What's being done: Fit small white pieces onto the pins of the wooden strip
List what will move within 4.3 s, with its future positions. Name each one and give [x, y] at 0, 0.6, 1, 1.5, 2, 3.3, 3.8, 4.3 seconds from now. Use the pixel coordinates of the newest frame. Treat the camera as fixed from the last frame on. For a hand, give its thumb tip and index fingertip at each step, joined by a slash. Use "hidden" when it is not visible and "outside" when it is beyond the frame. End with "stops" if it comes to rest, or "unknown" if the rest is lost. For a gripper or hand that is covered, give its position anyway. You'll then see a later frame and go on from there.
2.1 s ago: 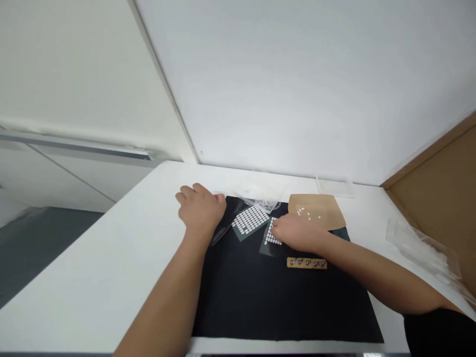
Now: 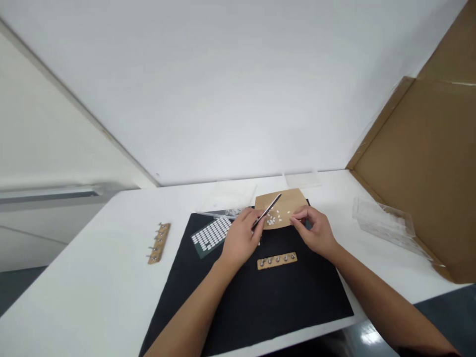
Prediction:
clear false nail tip: [291, 218] [276, 210] [277, 210] [279, 208] [274, 210] [274, 205] stops
right hand: [292, 219]/[295, 222] [279, 209]/[280, 214] [281, 209]/[281, 216] [283, 205]/[284, 213] [278, 208]/[280, 215] [276, 207]/[279, 215] stops

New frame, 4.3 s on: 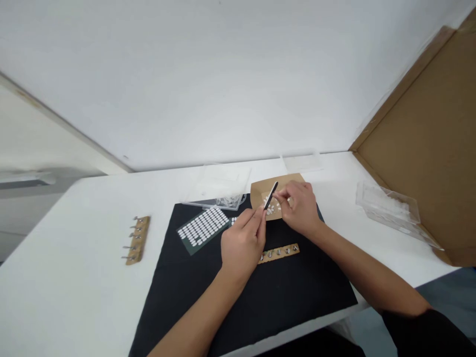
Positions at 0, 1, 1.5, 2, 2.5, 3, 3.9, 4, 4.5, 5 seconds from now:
black nail file: [270, 196] [222, 226] [211, 234] stops
clear false nail tip: [273, 195] [261, 244] [266, 247] [267, 253] [269, 257] [267, 256] stops
left hand: [265, 214]/[267, 209] [226, 237]/[227, 236] [264, 247]/[266, 245] [271, 256]/[265, 247] [275, 263]/[257, 237] [276, 263]/[257, 243] [250, 247]/[252, 249] [250, 248]/[252, 246] [255, 255]/[256, 259] [255, 266]/[265, 265]
right hand: [275, 197]/[280, 207] [268, 243]/[280, 253] [268, 249]/[278, 261] [266, 256]/[280, 263] [263, 266]/[271, 255] [263, 281]/[274, 261] [256, 263]/[270, 252] [254, 263]/[269, 253] [254, 262]/[269, 254] [257, 258]/[270, 253]

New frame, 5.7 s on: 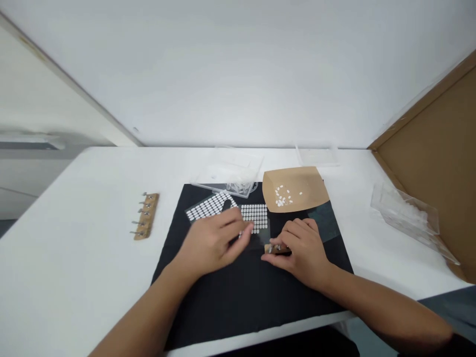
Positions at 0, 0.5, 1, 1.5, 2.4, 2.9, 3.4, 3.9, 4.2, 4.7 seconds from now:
black nail file: [226, 206] [226, 206] [223, 219] [216, 212] [200, 185] [237, 193] [283, 196] stops
clear false nail tip: hidden hidden hidden hidden [234, 179] [286, 188] [297, 196] [288, 200] [287, 198] [290, 192]
left hand: [248, 229]/[245, 236] [227, 222]/[205, 226] [223, 224]/[214, 226] [224, 217]/[214, 220] [211, 191]/[212, 180] [237, 196]/[243, 191] [279, 202]/[279, 208] [276, 212]/[281, 217] [274, 210]/[282, 206] [275, 209]/[280, 203]
right hand: [263, 254]/[277, 245] [271, 240]/[281, 228] [286, 222]/[285, 217] [245, 185]/[244, 182] [233, 183]/[236, 181] [285, 182]/[290, 187] [298, 197]/[305, 203] [292, 201]/[300, 212] [291, 199]/[289, 196] [292, 193]/[294, 198]

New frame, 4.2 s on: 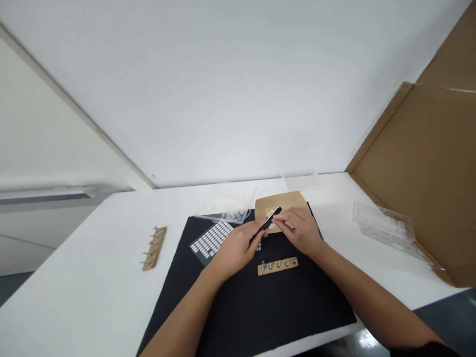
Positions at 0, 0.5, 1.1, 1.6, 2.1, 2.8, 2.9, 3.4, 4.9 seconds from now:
clear false nail tip: [273, 219] [277, 214] [276, 208] [270, 217] [273, 208] [267, 221] [269, 214] stops
right hand: [276, 220]/[274, 217] [277, 215]/[281, 219] [278, 208]/[282, 215] [271, 214]/[276, 220] [274, 210]/[279, 218] [268, 215]/[275, 223] [270, 213]/[276, 220] [269, 213]/[276, 220] [272, 210]/[279, 219]

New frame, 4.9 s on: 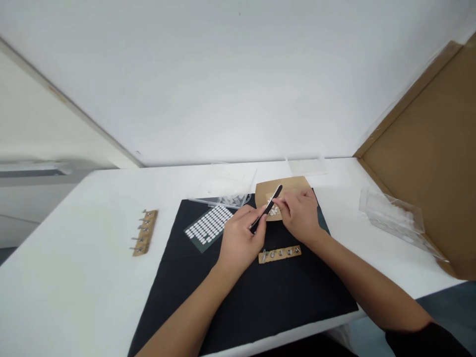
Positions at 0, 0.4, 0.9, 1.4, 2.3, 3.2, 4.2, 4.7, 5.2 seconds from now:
black nail file: [267, 208] [247, 207] [223, 224] [196, 227] stops
clear false nail tip: [273, 200] [281, 203] [269, 229] [276, 237] [276, 237] [271, 244] [272, 251] stops
left hand: [265, 214]/[272, 208] [242, 215]/[253, 194] [222, 229]/[230, 229] [273, 233]/[280, 235] [277, 241]/[275, 247] [276, 248]/[269, 254] [273, 245]/[251, 259] [271, 237]/[252, 248] [230, 202]/[228, 209]
right hand: [276, 196]/[283, 206] [282, 201]/[290, 211] [272, 227]/[283, 237] [278, 240]/[289, 251] [267, 248]/[278, 235] [265, 256]/[277, 243] [264, 269]/[281, 249] [264, 268]/[279, 248] [267, 260]/[274, 243]

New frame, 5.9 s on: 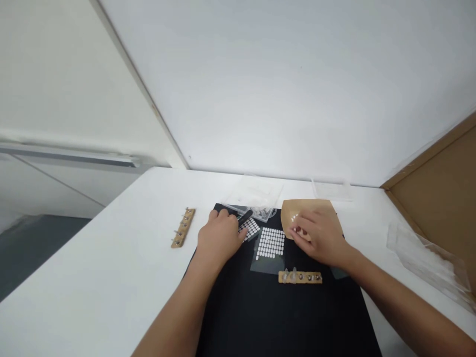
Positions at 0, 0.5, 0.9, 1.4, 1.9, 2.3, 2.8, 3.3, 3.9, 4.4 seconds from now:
black nail file: [242, 219] [242, 217] [242, 217] [243, 207] [275, 208] [295, 219] [295, 220] [304, 222] stops
clear false nail tip: hidden hidden hidden [260, 203] [293, 200] [311, 212] [309, 217] [310, 219] [305, 220] [304, 219]
left hand: [245, 227]/[234, 228] [240, 226]/[234, 228] [240, 225]/[233, 227] [245, 212]/[236, 217] [271, 212]/[269, 204] [289, 226]/[288, 215] [289, 229]/[287, 213] [294, 231]/[295, 217] stops
right hand: [290, 228]/[294, 231] [262, 210]/[260, 205] [262, 207]/[261, 208] [260, 204]/[261, 206] [290, 188]/[291, 198] [315, 207]/[316, 210] [312, 219]/[312, 218] [313, 219]/[314, 224] [306, 220]/[306, 225] [304, 218]/[308, 226]

